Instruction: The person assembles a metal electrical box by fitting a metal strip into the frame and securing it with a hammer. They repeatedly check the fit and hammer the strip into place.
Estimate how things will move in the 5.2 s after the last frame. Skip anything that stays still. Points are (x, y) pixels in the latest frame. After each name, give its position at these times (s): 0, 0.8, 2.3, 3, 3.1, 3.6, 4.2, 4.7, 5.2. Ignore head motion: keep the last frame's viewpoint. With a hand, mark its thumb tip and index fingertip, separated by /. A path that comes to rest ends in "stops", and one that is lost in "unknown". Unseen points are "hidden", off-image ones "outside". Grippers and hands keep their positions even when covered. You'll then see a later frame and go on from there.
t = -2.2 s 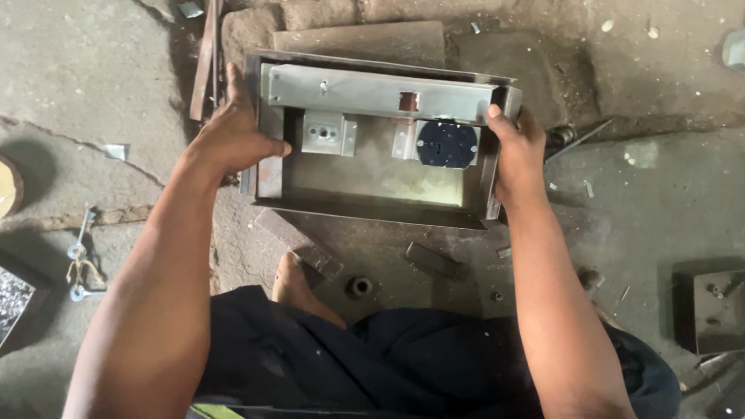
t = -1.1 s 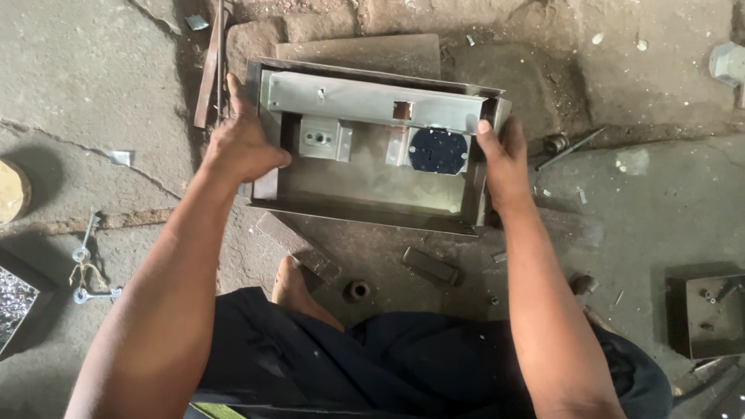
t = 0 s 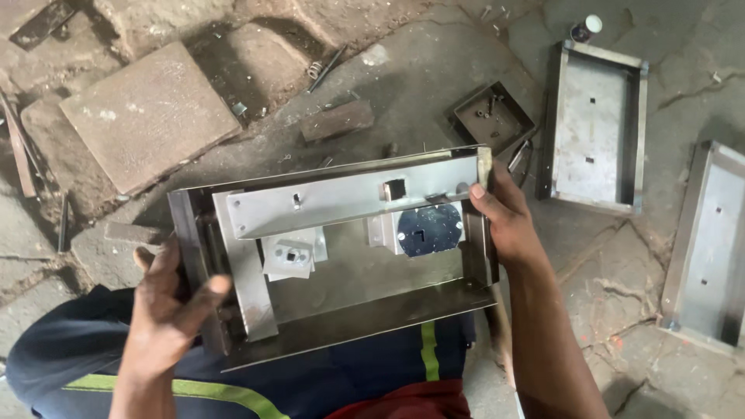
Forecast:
open rectangular metal box with lock fittings: (340, 256) (459, 147) (295, 326) (326, 323) (317, 286) stops
L-shaped slotted metal strip: (353, 198) (455, 77) (300, 284) (313, 284) (331, 274) (285, 170) (100, 203) (127, 214) (133, 210)
ball-peen hammer with wooden handle: (429, 239) (429, 239) (429, 239) (429, 239) (429, 239) (438, 177) (424, 131) (129, 133) (135, 124)
left hand: (220, 283)/(200, 239) (372, 146)/(391, 106) (210, 415)/(83, 353) (268, 331)/(246, 269) (287, 318)/(276, 259) (245, 294)/(220, 245) (98, 209)/(116, 226) (118, 214)/(141, 241) (121, 214)/(147, 248)
right hand: (471, 182)/(468, 149) (482, 193)/(454, 193) (426, 249)/(443, 202) (430, 256)/(429, 251) (450, 243)/(454, 231) (484, 203)/(480, 192) (445, 141)/(449, 140) (173, 133)/(143, 111) (190, 133)/(160, 112)

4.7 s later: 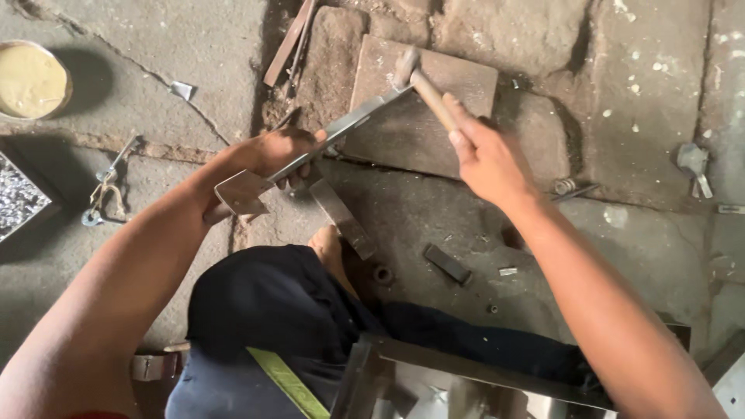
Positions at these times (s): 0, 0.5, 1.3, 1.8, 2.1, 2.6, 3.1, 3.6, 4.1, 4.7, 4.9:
L-shaped slotted metal strip: (329, 134) (336, 134) (335, 134) (334, 135) (328, 124) (434, 144) (567, 356) (521, 317) outside outside outside
ball-peen hammer with wooden handle: (445, 114) (456, 107) (430, 131) (465, 105) (464, 117) outside outside outside outside outside outside
left hand: (327, 131)/(315, 162) (330, 134)/(313, 170) (332, 134)/(314, 166) (328, 136)/(314, 166) (321, 136)/(311, 169) (341, 222)/(325, 147) outside/(428, 294) outside/(413, 258) outside/(399, 387) outside/(409, 418) outside/(401, 397)
right hand: (457, 128)/(454, 85) (463, 134)/(462, 95) (442, 156)/(441, 119) (468, 132)/(470, 96) (471, 144)/(475, 110) outside outside outside outside outside outside

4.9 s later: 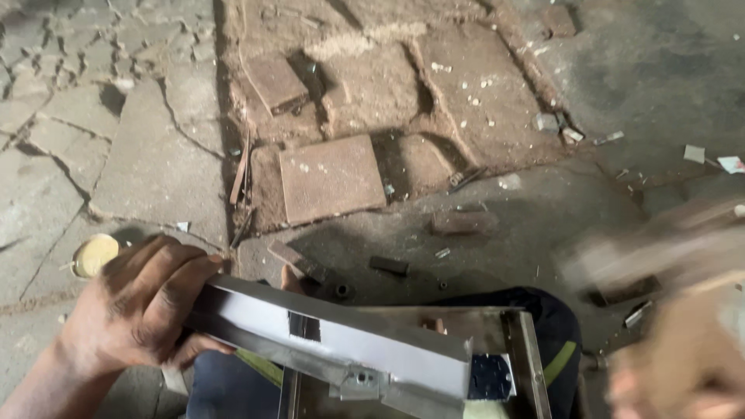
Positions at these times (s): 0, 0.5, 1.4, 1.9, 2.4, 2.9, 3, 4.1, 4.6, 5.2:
L-shaped slotted metal strip: (324, 334) (308, 317) (324, 333) (327, 338) (251, 162) (220, 216) (225, 216) (224, 222) (226, 216) (478, 280)
ball-peen hammer with wooden handle: (687, 343) (730, 294) (734, 309) (709, 294) (524, 263) (424, 210) (402, 206) (340, 195) (370, 212) (421, 265)
left hand: (234, 338)/(209, 258) (231, 323)/(204, 252) (239, 326)/(228, 253) (249, 324)/(240, 269) (197, 209)/(165, 207) (200, 226)/(198, 215) (209, 236)/(205, 216) (199, 227)/(197, 226) (191, 229)/(197, 205) (216, 272)/(204, 259)
right hand: (702, 369)/(651, 308) (708, 345)/(663, 303) outside/(697, 388) (741, 376)/(675, 375) (497, 268)/(488, 244) (389, 207)/(386, 184) (366, 204)/(366, 170) (317, 192)/(310, 162) (354, 204)/(344, 166) (546, 356)/(575, 291)

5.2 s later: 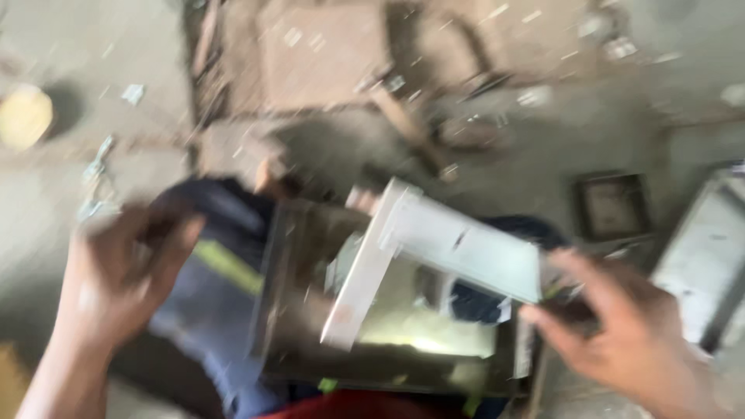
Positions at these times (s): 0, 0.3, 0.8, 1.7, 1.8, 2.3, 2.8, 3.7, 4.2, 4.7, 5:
open rectangular metal box with lock fittings: (396, 303) (396, 303) (396, 303) (396, 303) (400, 353) (427, 367) (428, 353) (427, 368) (425, 362) (427, 360) (410, 378)
L-shaped slotted metal strip: (460, 242) (403, 352) (425, 329) (418, 316) (417, 314) (431, 307) (444, 318) (435, 318) (439, 316) (437, 316) (431, 315)
left hand: (197, 233)/(182, 220) (294, 218)/(275, 202) (410, 175)/(444, 93) (257, 390)/(243, 400) (273, 364)/(261, 372) (302, 354)/(296, 357) (300, 337)/(297, 342) (308, 344)/(308, 345) (343, 362)/(305, 344) (344, 362)/(312, 337) (327, 350)/(307, 301)
right hand: (517, 308)/(545, 250) (459, 395)/(442, 328) (472, 356)/(461, 309) (461, 353)/(446, 290) (466, 356)/(456, 297) (469, 343)/(462, 292) (482, 366)/(478, 309) (450, 354)/(450, 301) (405, 409)/(422, 408) (480, 385)/(481, 369) (543, 351)/(547, 328)

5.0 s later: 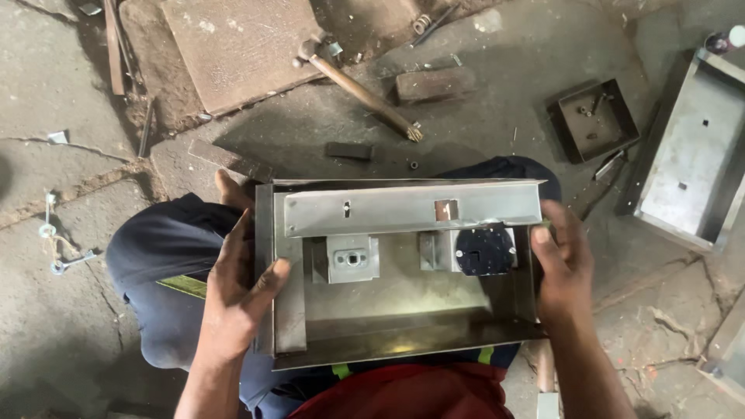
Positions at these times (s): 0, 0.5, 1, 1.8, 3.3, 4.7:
open rectangular metal box with lock fittings: (398, 274) (408, 268) (412, 268) (394, 252) (416, 258) (384, 278)
L-shaped slotted metal strip: (410, 209) (418, 205) (416, 211) (389, 236) (407, 216) (408, 231)
left hand: (288, 266)/(258, 214) (334, 287)/(233, 204) (333, 282)/(241, 203) (303, 294)/(216, 223) (310, 291)/(230, 215) (303, 309)/(267, 237)
right hand: (542, 231)/(549, 205) (540, 228)/(533, 198) (532, 214)/(534, 192) (537, 243)/(554, 213) (524, 233)/(532, 205) (539, 238)/(540, 210)

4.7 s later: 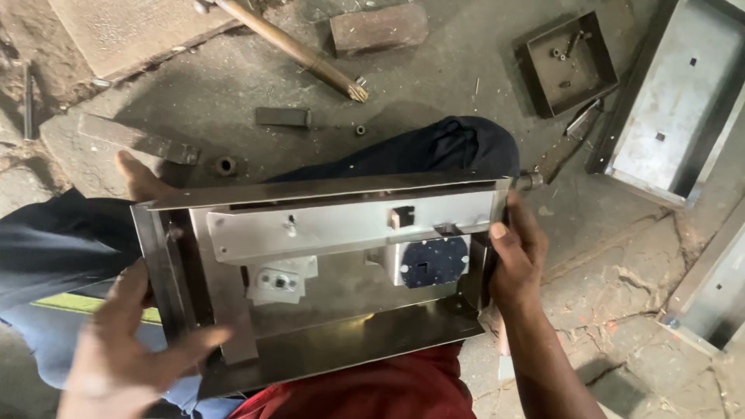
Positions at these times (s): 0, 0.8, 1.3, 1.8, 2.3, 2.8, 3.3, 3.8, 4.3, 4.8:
open rectangular metal box with lock fittings: (326, 279) (320, 288) (327, 274) (336, 271) (339, 277) (449, 180) (520, 165) (453, 173) (320, 289) (328, 286)
L-shaped slotted metal strip: (349, 226) (353, 243) (328, 224) (359, 214) (359, 211) (479, 95) (559, 72) (488, 128) (327, 231) (326, 232)
left hand: (226, 329)/(174, 246) (125, 358)/(126, 271) (242, 304)/(98, 234) (192, 312)/(187, 235) (206, 288)/(202, 250) (249, 395)/(288, 240) (422, 326)/(439, 197) (261, 220)/(317, 199) (259, 354)/(77, 304) (250, 359)/(88, 296)
right hand: (498, 225)/(501, 190) (505, 232)/(503, 188) (483, 226)/(491, 185) (491, 213)/(496, 178) (499, 210)/(499, 175) (539, 183)/(515, 177) (546, 184)/(520, 182) (586, 171)/(566, 157) (471, 197)/(468, 164) (462, 199)/(451, 175)

